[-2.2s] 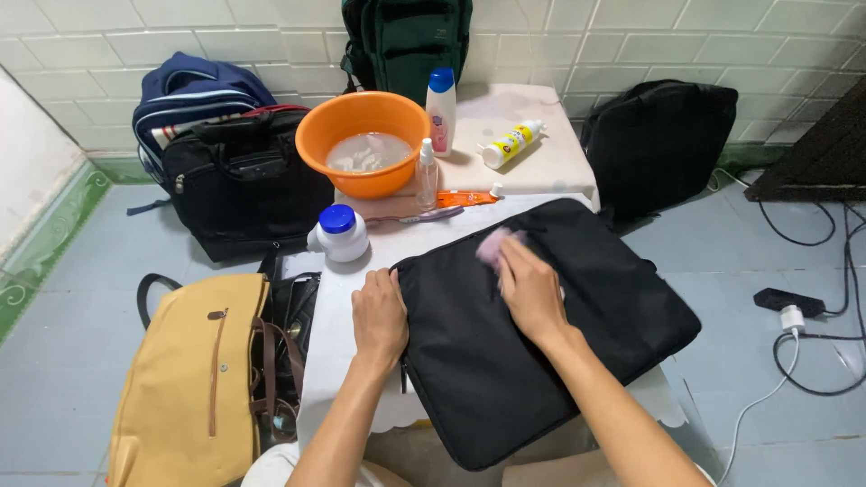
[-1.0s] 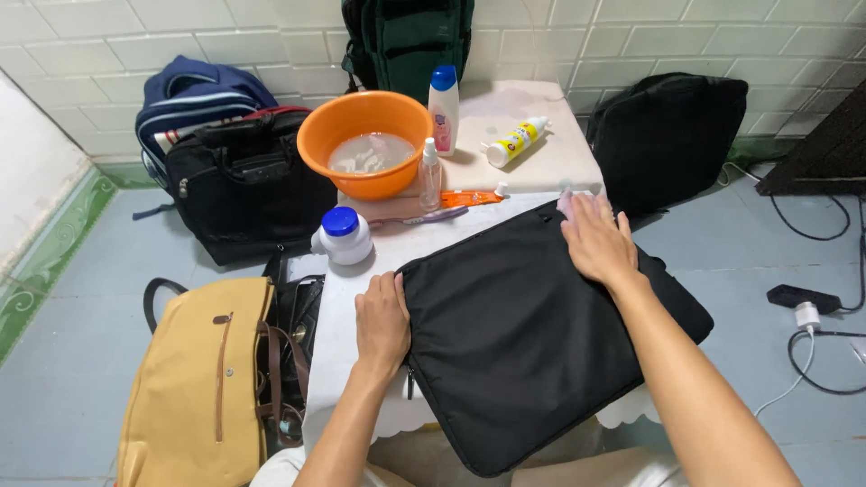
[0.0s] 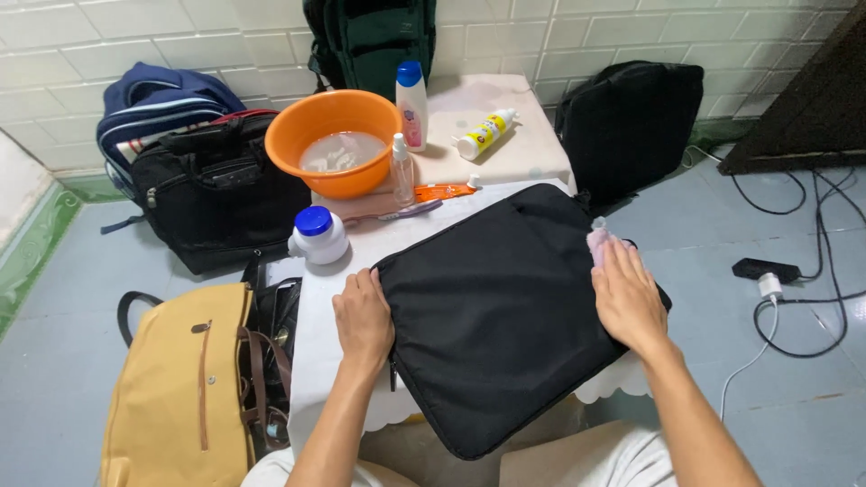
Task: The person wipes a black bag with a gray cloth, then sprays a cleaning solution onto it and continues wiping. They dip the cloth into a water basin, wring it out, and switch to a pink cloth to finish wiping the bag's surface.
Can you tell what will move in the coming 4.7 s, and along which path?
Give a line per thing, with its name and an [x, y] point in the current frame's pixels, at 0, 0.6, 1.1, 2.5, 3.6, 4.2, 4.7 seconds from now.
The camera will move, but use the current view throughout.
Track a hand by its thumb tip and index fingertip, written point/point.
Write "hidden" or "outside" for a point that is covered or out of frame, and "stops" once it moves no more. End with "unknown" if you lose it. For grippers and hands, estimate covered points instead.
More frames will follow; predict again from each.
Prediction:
black laptop sleeve: [511, 314] [509, 314] [522, 309] [517, 298] [514, 292] [513, 298] [513, 290]
pink and gray cloth: [601, 246] [612, 274] [419, 375] [431, 305] [421, 332] [413, 356] [384, 275]
left hand: [377, 270]/[372, 275] [377, 273]/[374, 279] [378, 272]/[373, 279] [481, 439]/[412, 345] [448, 426]/[389, 321] [428, 411]/[362, 315] [439, 416]/[382, 329]
right hand: [596, 270]/[607, 245] [611, 303]/[617, 276] [413, 438]/[392, 399] [432, 335]/[420, 297] [403, 373]/[399, 325] [402, 396]/[389, 355] [385, 279]/[382, 250]

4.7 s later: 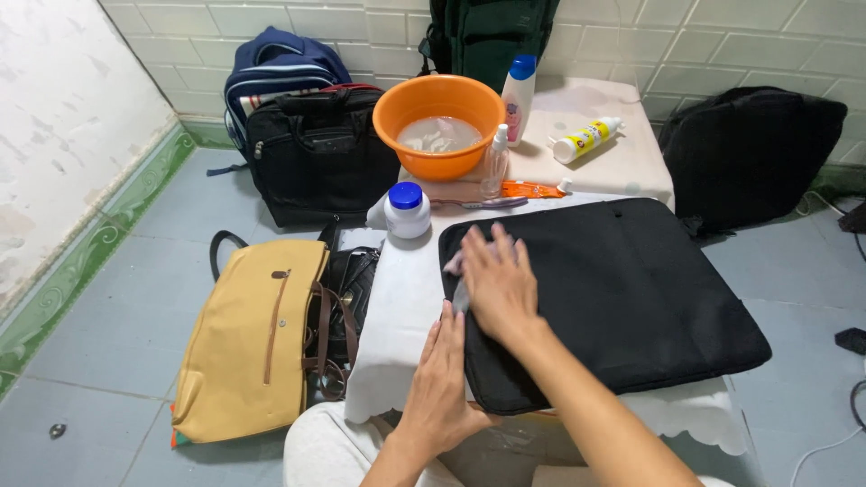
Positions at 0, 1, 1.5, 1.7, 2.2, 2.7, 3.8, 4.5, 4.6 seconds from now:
pink and gray cloth: [464, 264] [598, 295] [480, 309] [543, 348] [559, 262] [602, 233] [482, 297] [479, 287] [496, 322]
left hand: [497, 412]/[460, 314] [505, 408]/[465, 313] [504, 408]/[466, 315] [507, 409]/[465, 319] [504, 407]/[470, 318] [501, 398]/[465, 317] [491, 385]/[465, 318] [482, 385]/[461, 317] [484, 385]/[463, 317]
right hand: [465, 268]/[466, 239] [607, 329]/[594, 283] [484, 347]/[470, 299] [550, 390]/[538, 344] [557, 286]/[561, 249] [602, 256]/[616, 224] [486, 325]/[476, 288] [479, 313]/[468, 283] [500, 353]/[490, 310]

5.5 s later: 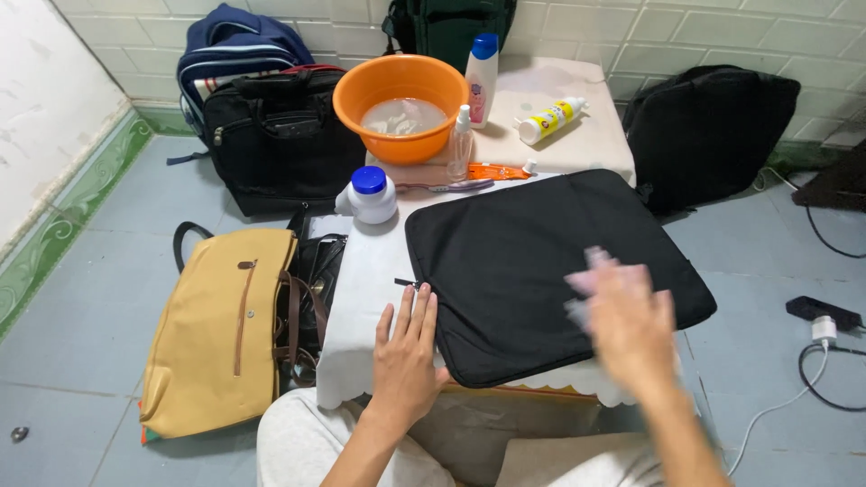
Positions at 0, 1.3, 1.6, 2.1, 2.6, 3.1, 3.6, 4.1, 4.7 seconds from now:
black laptop sleeve: [556, 275] [560, 273] [557, 271] [554, 271] [560, 264] [571, 252] [552, 251] [581, 249] [575, 259]
pink and gray cloth: [593, 283] [541, 274] [503, 234] [551, 320] [507, 317] [522, 303] [664, 289] [497, 297] [557, 293]
left hand: [443, 365]/[431, 296] [453, 367]/[434, 299] [449, 367]/[432, 298] [450, 364]/[432, 296] [466, 362]/[482, 332] [478, 324]/[477, 333] [470, 318]/[474, 318] [466, 310]/[454, 331] [474, 316]/[450, 340]
right hand: [595, 306]/[592, 270] [529, 307]/[522, 270] [497, 256]/[495, 228] [562, 345]/[546, 317] [517, 338]/[503, 318] [530, 304]/[519, 296] [702, 279]/[682, 289] [512, 288]/[512, 282] [484, 286]/[493, 312]

